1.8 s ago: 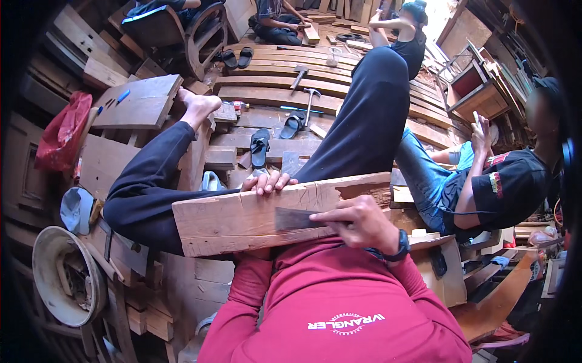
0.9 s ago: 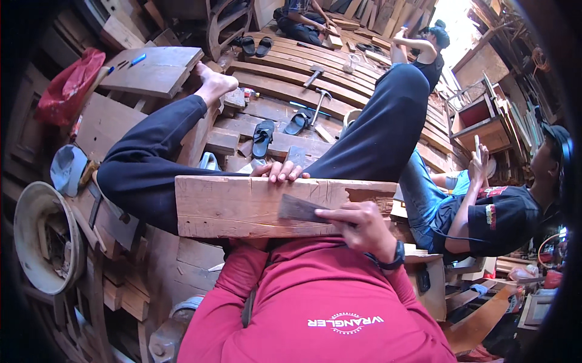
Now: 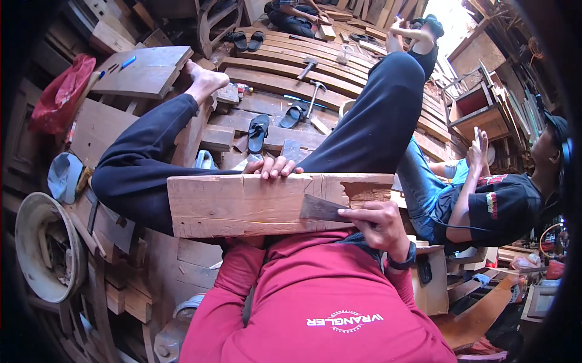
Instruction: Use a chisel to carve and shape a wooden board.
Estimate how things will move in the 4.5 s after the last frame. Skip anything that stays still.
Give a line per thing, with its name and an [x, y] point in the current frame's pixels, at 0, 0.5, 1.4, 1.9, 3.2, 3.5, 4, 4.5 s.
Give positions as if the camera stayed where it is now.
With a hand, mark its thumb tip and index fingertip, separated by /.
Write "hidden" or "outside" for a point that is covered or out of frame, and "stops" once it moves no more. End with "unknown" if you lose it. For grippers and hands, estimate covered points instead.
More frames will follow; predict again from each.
wide flat metal chisel: [333, 211] [329, 213] [301, 211] [302, 212] [303, 208] [314, 206] [325, 203] [337, 201]
right hand: [355, 219]/[339, 209] [352, 219]/[336, 208] [330, 218]/[312, 209] [332, 219]/[310, 210] [336, 216]/[312, 206] [343, 214]/[320, 203] [353, 211]/[331, 199] [356, 208]/[342, 197]

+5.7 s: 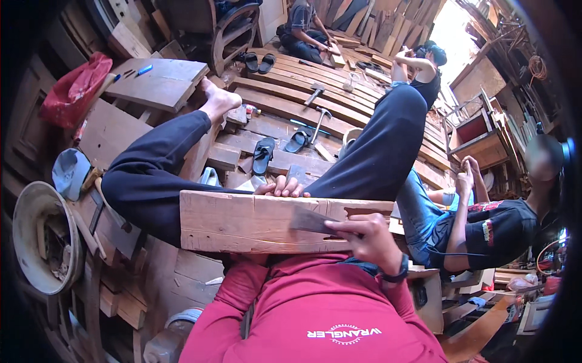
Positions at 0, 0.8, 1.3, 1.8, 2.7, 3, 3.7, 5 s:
wooden board with carved hollow: [284, 224] [285, 225] [285, 225] [286, 224] [286, 224] [286, 223] [287, 216] [260, 199]
wide flat metal chisel: [323, 223] [324, 226] [306, 223] [305, 225] [348, 228] [345, 229] [334, 227] [335, 225]
left hand: [274, 180]/[275, 193] [271, 180]/[272, 195] [271, 180]/[272, 195] [272, 180]/[274, 194] [270, 179]/[270, 192] [266, 179]/[267, 193] [259, 176]/[260, 187] [239, 120]/[234, 124]
right hand: [344, 231]/[329, 220] [348, 235]/[330, 224] [335, 232]/[314, 220] [331, 234]/[314, 224] [366, 231]/[356, 225] [363, 234]/[352, 226] [353, 234]/[344, 225] [349, 232]/[342, 222]

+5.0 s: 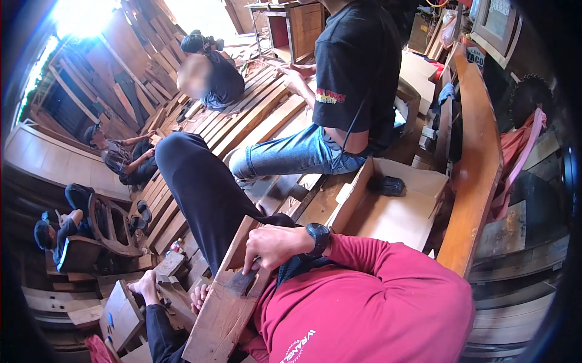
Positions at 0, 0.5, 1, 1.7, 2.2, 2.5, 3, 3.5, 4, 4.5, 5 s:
wide flat metal chisel: [245, 277] [245, 277] [244, 277] [244, 278] [243, 279] [233, 286] hidden hidden hidden hidden hidden
left hand: [161, 285]/[164, 289] [153, 271]/[153, 278] [149, 272]/[151, 279] [150, 274]/[152, 278] [151, 274]/[153, 278] [149, 271]/[152, 275] [149, 273]/[149, 279] [151, 273]/[152, 277] stops
right hand: [258, 265]/[247, 268] [259, 265]/[247, 268] [258, 265]/[246, 268] [258, 265]/[246, 268] [259, 266]/[247, 269] [250, 278]/[245, 276] [221, 310]/[220, 305] [218, 308]/[218, 304] [226, 310]/[227, 309] stops

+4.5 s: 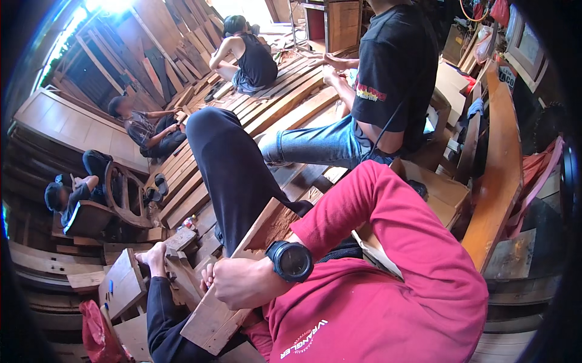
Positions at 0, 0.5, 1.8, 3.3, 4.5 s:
wooden board with carved hollow: [239, 277] [240, 276] [241, 275] [232, 285] [168, 291]
wide flat metal chisel: hidden hidden hidden [237, 276] [178, 261]
left hand: [161, 245]/[163, 248] [161, 245]/[164, 249] [158, 243]/[162, 249] [186, 294]/[197, 306] [139, 324]/[141, 330]
right hand: [237, 286]/[241, 286] [236, 286]/[239, 286] [231, 279]/[232, 278] [256, 261]/[247, 262] [203, 247]/[177, 259]

